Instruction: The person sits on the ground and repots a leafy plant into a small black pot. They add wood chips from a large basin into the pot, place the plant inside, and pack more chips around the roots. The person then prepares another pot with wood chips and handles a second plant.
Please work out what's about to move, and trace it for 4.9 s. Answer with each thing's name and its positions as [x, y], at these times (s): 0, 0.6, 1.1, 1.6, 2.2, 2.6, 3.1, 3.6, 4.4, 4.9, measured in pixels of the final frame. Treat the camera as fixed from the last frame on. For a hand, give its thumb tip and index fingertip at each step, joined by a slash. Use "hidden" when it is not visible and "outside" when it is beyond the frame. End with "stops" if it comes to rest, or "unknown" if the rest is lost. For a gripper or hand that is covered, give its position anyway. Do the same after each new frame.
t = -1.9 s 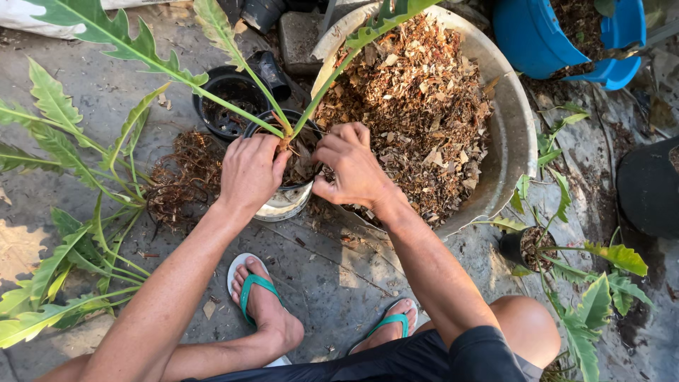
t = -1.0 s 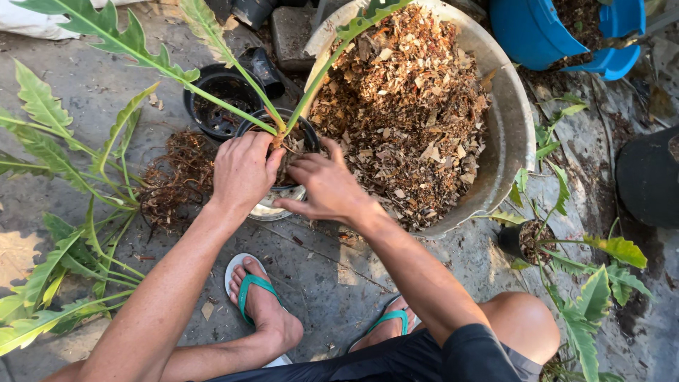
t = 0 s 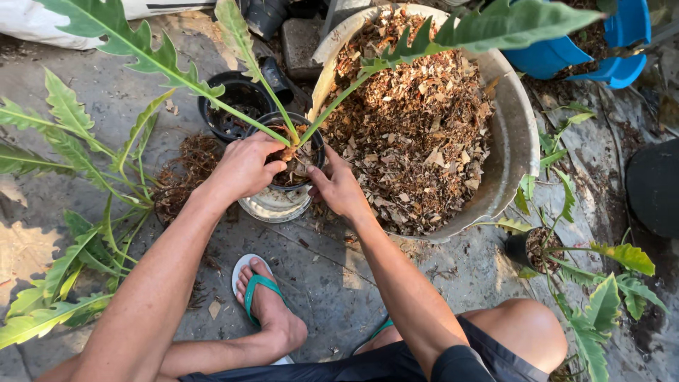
leafy plant with serrated leaves: [294, 140] [302, 144] [295, 124] [298, 127] [296, 127] [292, 129] stops
left hand: [283, 167]/[284, 149] [277, 171]/[294, 149] [283, 151]/[288, 134] [286, 149]/[293, 134] [284, 152]/[288, 140] [282, 155]/[285, 140] [282, 155]/[289, 140] [281, 158]/[287, 144] [271, 159]/[282, 147] [273, 156]/[283, 145]
right hand: [308, 168]/[321, 143] [311, 170]/[324, 143] [312, 174]/[326, 137] [313, 171]/[329, 137] [356, 187]/[367, 155] [391, 175]/[380, 171] [399, 201]/[386, 190] [415, 178]/[409, 163] [295, 156]/[300, 132] [310, 179]/[302, 158]

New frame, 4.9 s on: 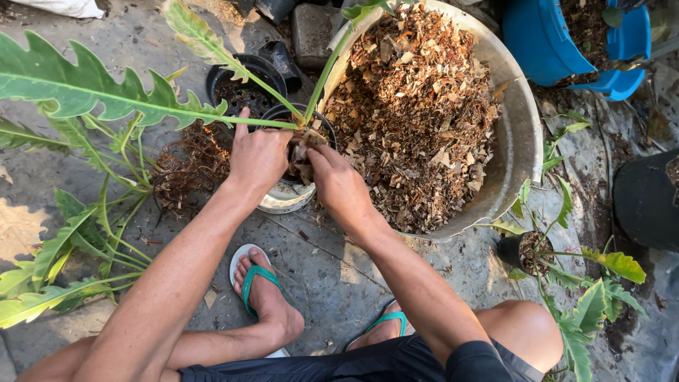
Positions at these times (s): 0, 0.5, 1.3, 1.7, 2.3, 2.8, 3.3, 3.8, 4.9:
right hand: [320, 170]/[313, 148] [318, 172]/[313, 159] [294, 195]/[299, 165] [302, 194]/[302, 171] [364, 190]/[354, 171] [336, 181]/[331, 165] [384, 153]/[382, 152] [659, 81]/[640, 79] [378, 177]/[372, 170]

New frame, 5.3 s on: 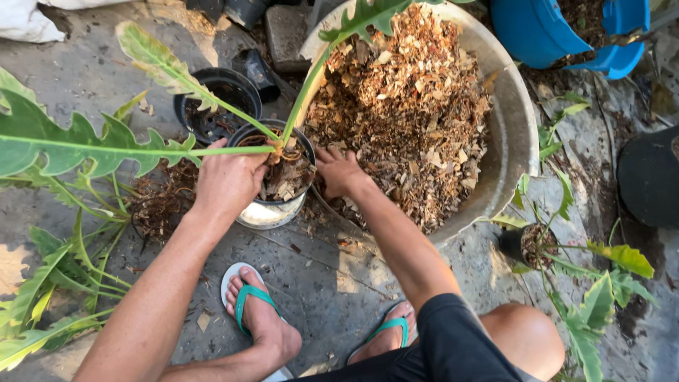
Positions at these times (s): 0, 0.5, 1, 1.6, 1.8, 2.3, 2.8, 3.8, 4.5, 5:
leafy plant with serrated leaves: [279, 143] [279, 144] [284, 143] [285, 143] [284, 143] [280, 143] [286, 147] [289, 150] stops
left hand: [264, 170]/[271, 153] [264, 173]/[272, 154] [265, 169]/[274, 156] [267, 172]/[276, 155] [266, 173]/[275, 155] [257, 171]/[268, 158] [255, 170]/[278, 153] [262, 176]/[273, 166] [262, 180]/[279, 163] [260, 183]/[274, 163]
right hand: [333, 188]/[309, 163] [340, 179]/[332, 159] [397, 168]/[408, 142] [413, 170]/[427, 150] [391, 156]/[402, 137] [285, 199]/[277, 178] [289, 206]/[268, 184] [274, 206]/[261, 193] [268, 212]/[268, 201] [313, 206]/[303, 188]

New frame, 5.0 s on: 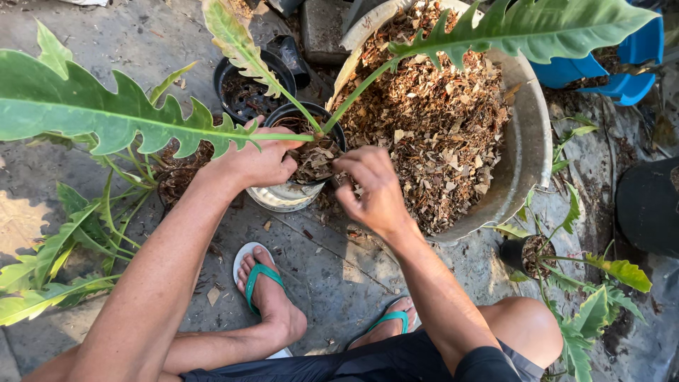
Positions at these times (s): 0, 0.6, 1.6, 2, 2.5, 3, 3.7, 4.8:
leafy plant with serrated leaves: [319, 133] [322, 136] [318, 137] [316, 136] [314, 133] [311, 134] [311, 140] [312, 146]
left hand: [288, 158]/[303, 142] [288, 160]/[309, 141] [291, 170]/[306, 141] [292, 167]/[304, 138] [304, 176]/[306, 133] [311, 188]/[302, 137] stops
right hand: [342, 184]/[334, 165] [311, 199]/[314, 180] [372, 210]/[368, 179] [416, 192]/[402, 180] [406, 162]/[396, 151] [395, 171]/[388, 156] [308, 113]/[298, 94] [302, 131]/[282, 122]

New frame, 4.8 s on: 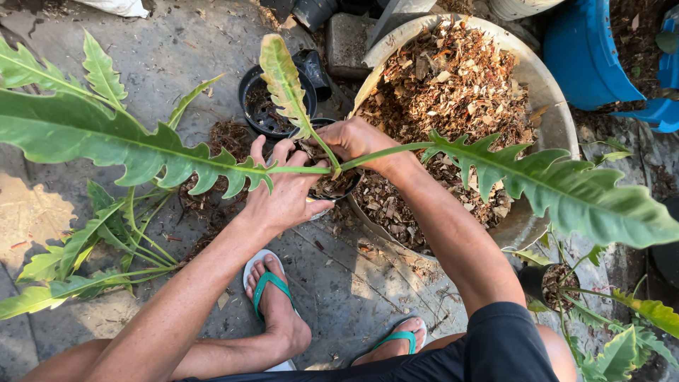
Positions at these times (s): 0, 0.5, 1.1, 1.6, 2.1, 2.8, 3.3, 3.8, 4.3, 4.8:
leafy plant with serrated leaves: [335, 167] [337, 166] [338, 164] [336, 165] [335, 162] [337, 161] [336, 161] [335, 160] [338, 157] [334, 152]
left hand: [328, 208]/[328, 168] [329, 209]/[327, 166] [329, 210]/[329, 168] [329, 211]/[327, 167] [329, 210]/[329, 165] [329, 213]/[324, 164] [330, 199]/[323, 164] [325, 180]/[325, 162] [325, 177]/[325, 164] [325, 170]/[326, 158]
right hand: [325, 151]/[307, 142] [354, 145]/[334, 130] [327, 135]/[323, 118] [322, 145]/[316, 131] [330, 163]/[314, 150] [362, 180]/[347, 174] [368, 185]/[376, 158] [390, 202]/[386, 194] [406, 201]/[398, 185] [408, 159]/[405, 149]

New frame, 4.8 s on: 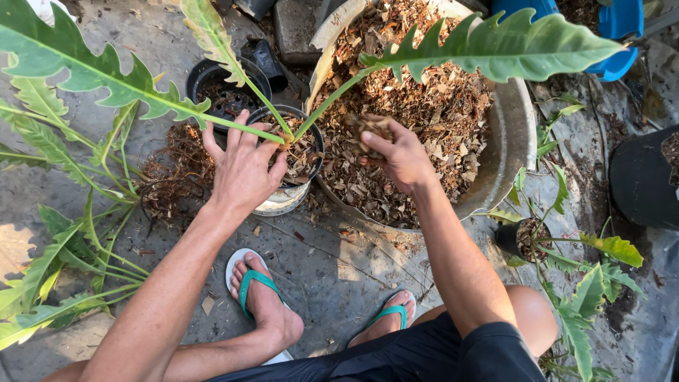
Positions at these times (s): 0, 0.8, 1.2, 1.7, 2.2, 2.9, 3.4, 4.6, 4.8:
leafy plant with serrated leaves: [290, 138] [291, 138] [290, 138] [293, 140] [292, 141] [292, 140] [293, 139] [290, 129] [280, 118]
small black pot: [285, 147] [285, 147] [285, 147] [285, 147] [285, 147] [285, 147] [285, 147] [284, 139] [281, 129]
left hand: [282, 157]/[283, 144] [282, 159]/[282, 146] [282, 160]/[281, 148] [283, 163]/[283, 153] [282, 162]/[284, 153] [283, 160]/[281, 151] [283, 160]/[282, 151] [282, 155]/[282, 140] [279, 143]/[272, 130]
right hand: [364, 135]/[362, 126] [304, 157]/[301, 133] [301, 158]/[290, 138] [303, 147]/[298, 124] [300, 144]/[280, 130] [307, 170]/[301, 149] [307, 148]/[301, 135] [319, 142]/[317, 125] [315, 119]/[306, 99]

